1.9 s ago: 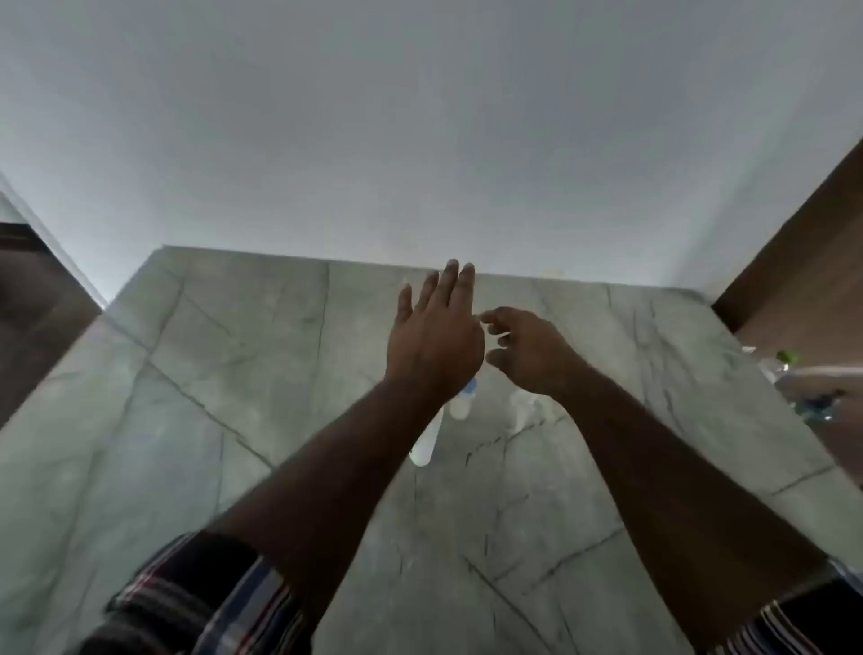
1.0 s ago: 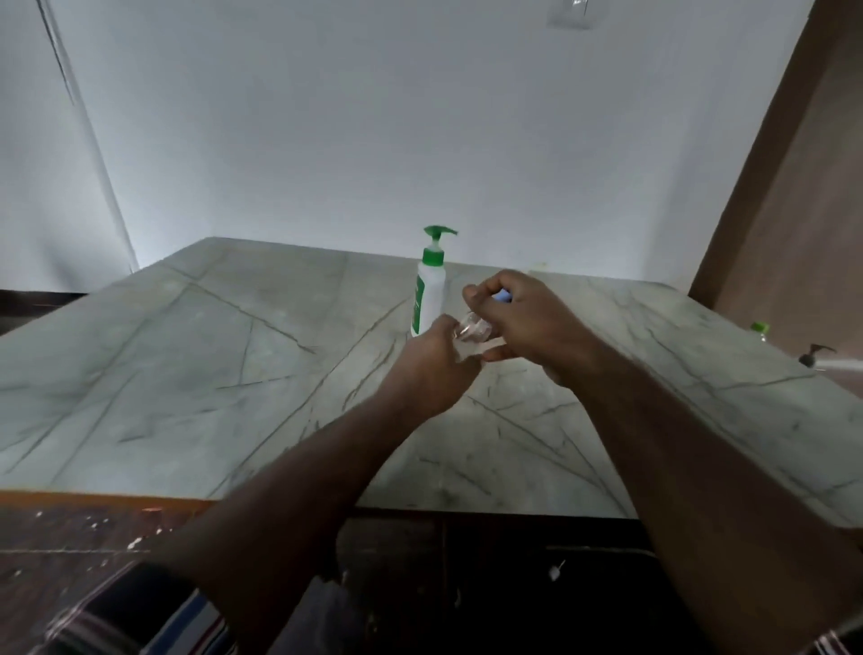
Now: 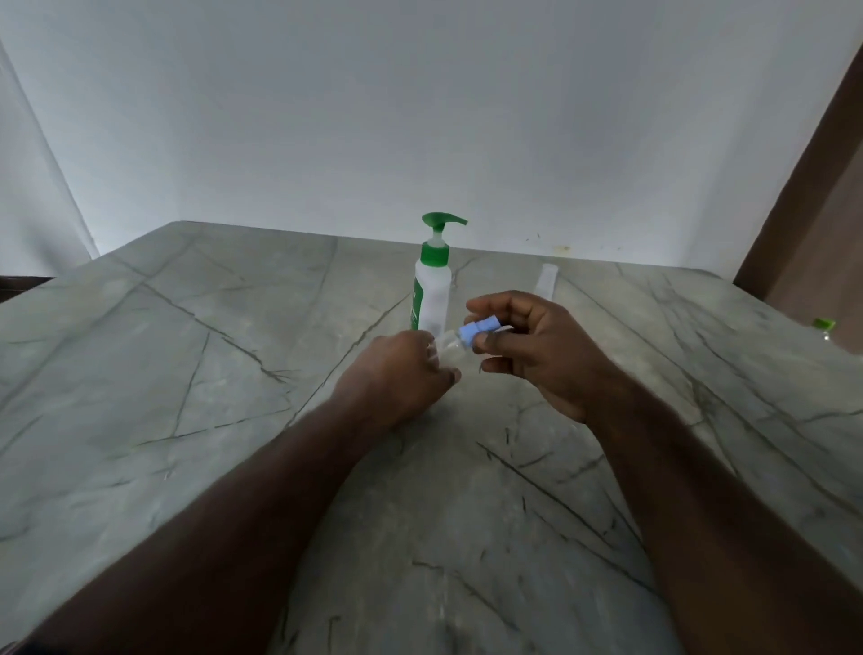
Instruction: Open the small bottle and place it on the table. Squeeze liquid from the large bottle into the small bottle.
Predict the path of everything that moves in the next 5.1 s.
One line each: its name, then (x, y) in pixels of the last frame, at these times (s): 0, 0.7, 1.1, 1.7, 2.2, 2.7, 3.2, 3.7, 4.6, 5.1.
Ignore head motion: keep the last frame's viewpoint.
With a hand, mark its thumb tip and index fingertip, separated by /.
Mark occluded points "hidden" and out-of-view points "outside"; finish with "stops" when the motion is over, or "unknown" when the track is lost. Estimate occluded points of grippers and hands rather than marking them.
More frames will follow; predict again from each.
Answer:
small clear plastic bottle: (446, 350) (453, 353) (455, 355) (451, 343) (450, 346) (450, 346) (443, 337) (416, 322) (439, 282) (447, 287)
blue spray cap with dip tube: (477, 330) (479, 335) (487, 333) (542, 331) (528, 352) (534, 354) (529, 358) stops
large white bottle with green pump: (431, 294) (431, 294) (431, 294) (431, 294) (431, 294) (431, 294) (431, 294) (433, 304) (477, 341) (480, 343)
left hand: (459, 370)/(436, 366) (463, 376)/(434, 375) (465, 377)/(439, 371) (463, 370)/(434, 376) (466, 370)/(435, 376) (466, 372)/(435, 378) (459, 358)/(431, 369) (440, 342)/(418, 307) (461, 297)/(454, 288) (473, 290)/(462, 288)
right hand: (475, 335)/(468, 313) (478, 330)/(478, 317) (472, 336)/(472, 325) (541, 328)/(554, 322) (516, 352)/(538, 350) (517, 357)/(544, 348) (510, 297)/(528, 284) (454, 312)/(432, 252) (495, 261)/(504, 217) (488, 226)/(471, 245)

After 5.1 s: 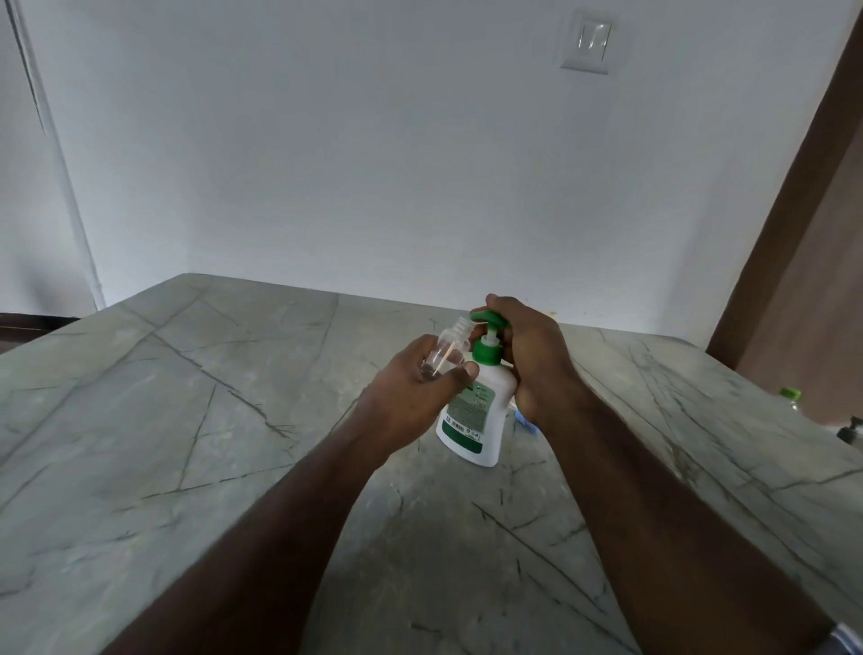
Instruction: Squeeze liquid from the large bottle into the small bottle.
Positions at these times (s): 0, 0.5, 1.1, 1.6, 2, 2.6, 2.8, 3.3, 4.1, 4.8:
left hand: (472, 357)/(462, 354) (478, 355)/(467, 343) (476, 358)/(464, 343) (477, 363)/(459, 349) (475, 363)/(451, 336) (461, 353)/(436, 332) (461, 354)/(438, 334) (461, 354)/(439, 335) (467, 350)/(446, 346) (458, 335)/(453, 333)
right hand: (486, 301)/(470, 316) (478, 307)/(469, 322) (478, 305)/(468, 325) (478, 314)/(468, 320) (475, 310)/(469, 318) (474, 313)/(469, 321) (473, 311)/(467, 320) (474, 313)/(472, 319) (489, 295)/(467, 323) (457, 398)/(461, 331)

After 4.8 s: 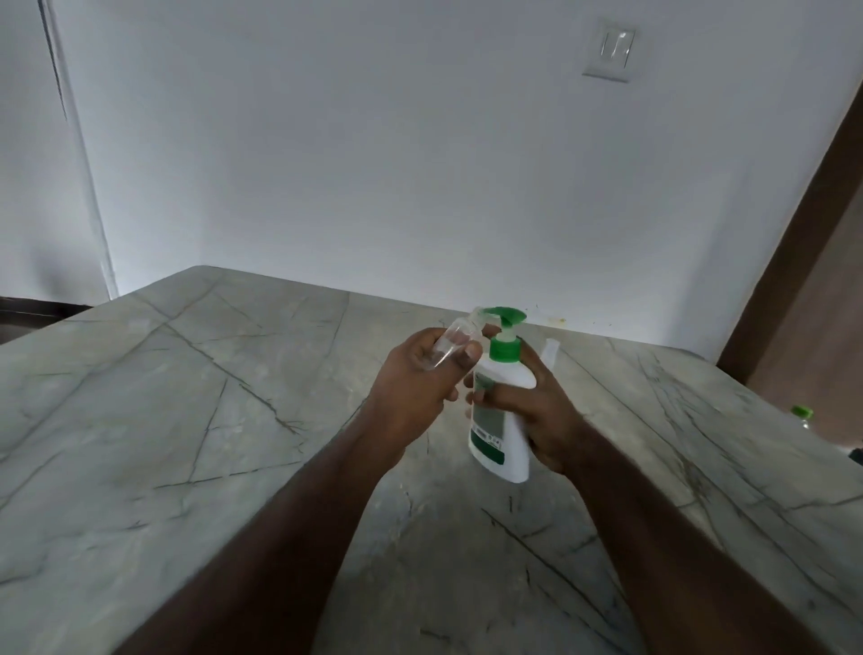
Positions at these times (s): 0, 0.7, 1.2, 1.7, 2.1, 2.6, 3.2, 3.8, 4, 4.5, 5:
small clear plastic bottle: (452, 343) (449, 354) (445, 363) (447, 366) (448, 366) stops
large white bottle with green pump: (502, 412) (522, 432) (524, 437) (527, 438) (524, 438) (524, 438) (524, 434) (509, 437) stops
left hand: (474, 338)/(468, 337) (466, 348)/(463, 346) (466, 362)/(460, 350) (469, 366)/(459, 354) stops
right hand: (470, 402)/(475, 335) (473, 406)/(500, 303) (479, 413)/(494, 322) (480, 412)/(494, 327) (477, 414)/(488, 325) (477, 414)/(488, 323) (476, 409)/(502, 307) (471, 407)/(498, 315) (468, 405)/(491, 319) stops

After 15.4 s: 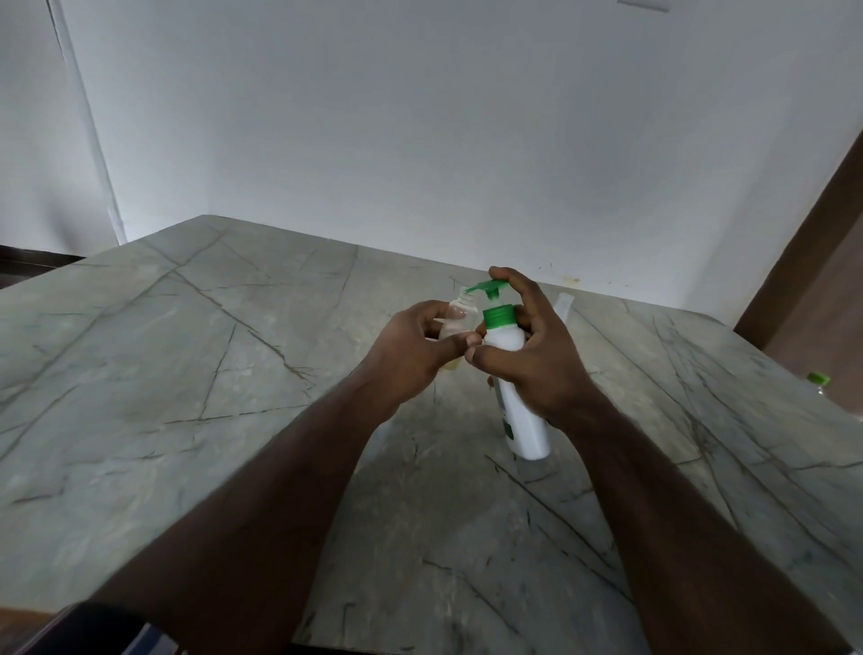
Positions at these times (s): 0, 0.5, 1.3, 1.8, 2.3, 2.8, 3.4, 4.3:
left hand: (474, 332)/(460, 307) (477, 353)/(464, 315) (476, 350)/(463, 313) (479, 349)/(465, 313) (478, 350)/(465, 315) (476, 351)/(461, 316) (477, 350)/(463, 315) (473, 340)/(460, 310)
right hand: (466, 351)/(490, 272) (473, 352)/(495, 278) (472, 352)/(497, 275) (473, 351)/(498, 278) (472, 351)/(495, 283) (471, 352)/(494, 281) (472, 352)/(493, 281) (475, 345)/(510, 265)

